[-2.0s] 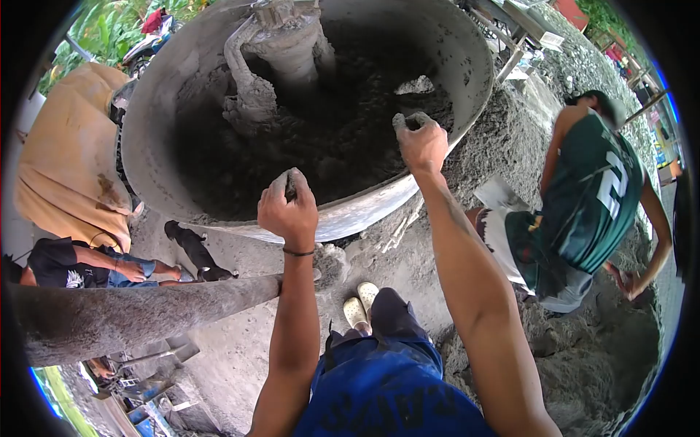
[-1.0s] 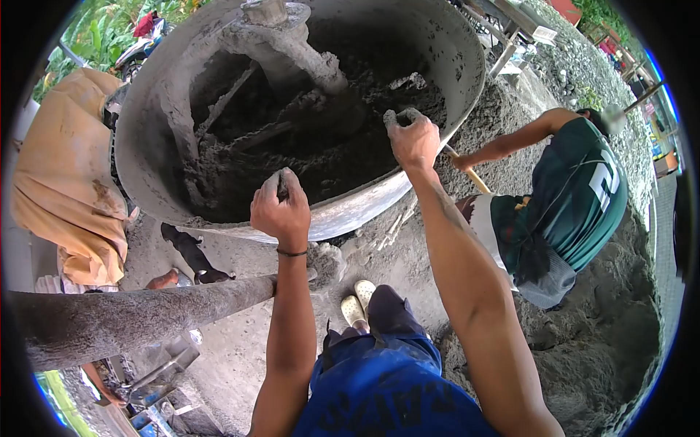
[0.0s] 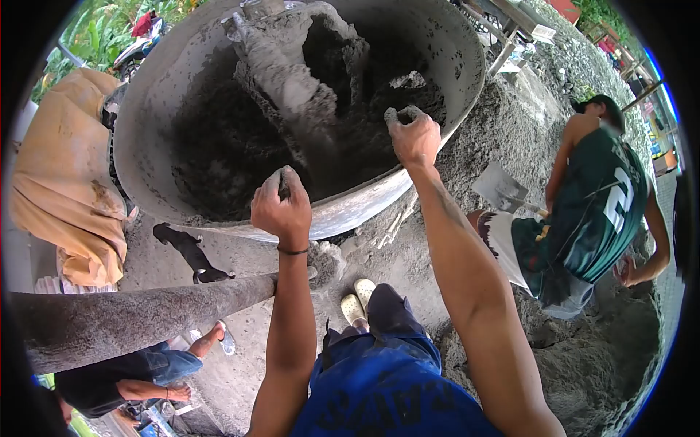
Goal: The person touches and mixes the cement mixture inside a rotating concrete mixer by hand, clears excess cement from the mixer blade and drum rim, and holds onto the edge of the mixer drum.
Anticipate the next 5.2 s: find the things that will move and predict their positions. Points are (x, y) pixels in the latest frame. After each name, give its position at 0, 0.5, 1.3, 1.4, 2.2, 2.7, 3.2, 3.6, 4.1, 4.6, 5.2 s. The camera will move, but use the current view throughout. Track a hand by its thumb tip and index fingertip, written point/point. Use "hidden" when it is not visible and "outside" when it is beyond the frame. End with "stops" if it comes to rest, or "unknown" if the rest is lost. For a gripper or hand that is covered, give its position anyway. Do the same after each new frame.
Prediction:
left hand: (286, 168)/(281, 170) (286, 169)/(283, 171) (285, 167)/(281, 169) (285, 169)/(281, 172) (272, 175)/(269, 178) (276, 173)/(271, 177) (284, 167)/(276, 174) (292, 166)/(279, 173) (298, 166)/(284, 172) (287, 169)/(276, 174) (286, 169)/(278, 174)
right hand: (391, 111)/(402, 114) (392, 110)/(402, 112) (389, 108)/(400, 113) (390, 109)/(401, 113) (403, 115)/(405, 106) (400, 117)/(404, 112) (404, 133)/(408, 129) (399, 145)/(398, 135) (401, 145)/(399, 137) (400, 145)/(395, 127) (400, 133)/(398, 124)

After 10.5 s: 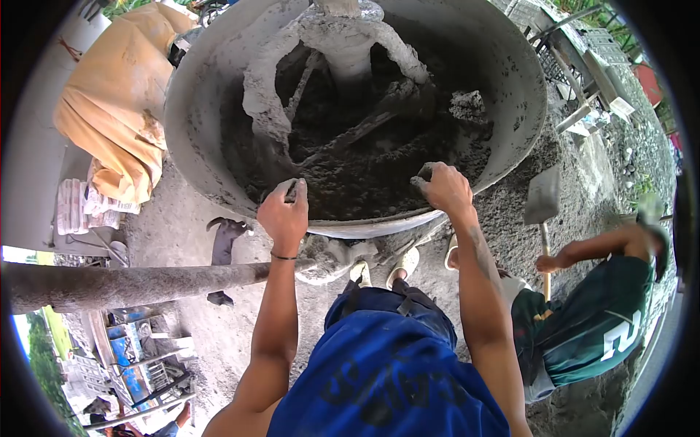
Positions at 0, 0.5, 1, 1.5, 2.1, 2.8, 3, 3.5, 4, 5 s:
left hand: (302, 182)/(293, 183) (303, 182)/(296, 181) (303, 182)/(294, 182) (304, 181)/(293, 181) (303, 182)/(293, 182) (302, 182)/(295, 182) (302, 181)/(294, 181) (302, 182)/(294, 183) (301, 182)/(294, 183) (275, 187)/(283, 183)

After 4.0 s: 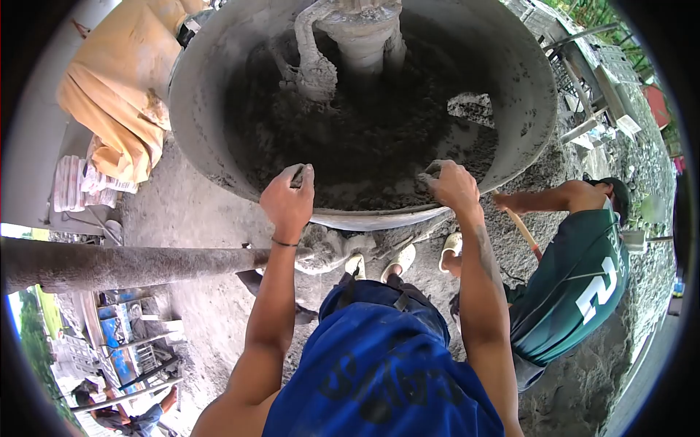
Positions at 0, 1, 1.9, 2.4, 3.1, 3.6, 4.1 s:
left hand: (309, 167)/(300, 168) (282, 170)/(289, 167) (279, 172)/(292, 169) (285, 169)/(293, 170) (288, 168)/(293, 169) stops

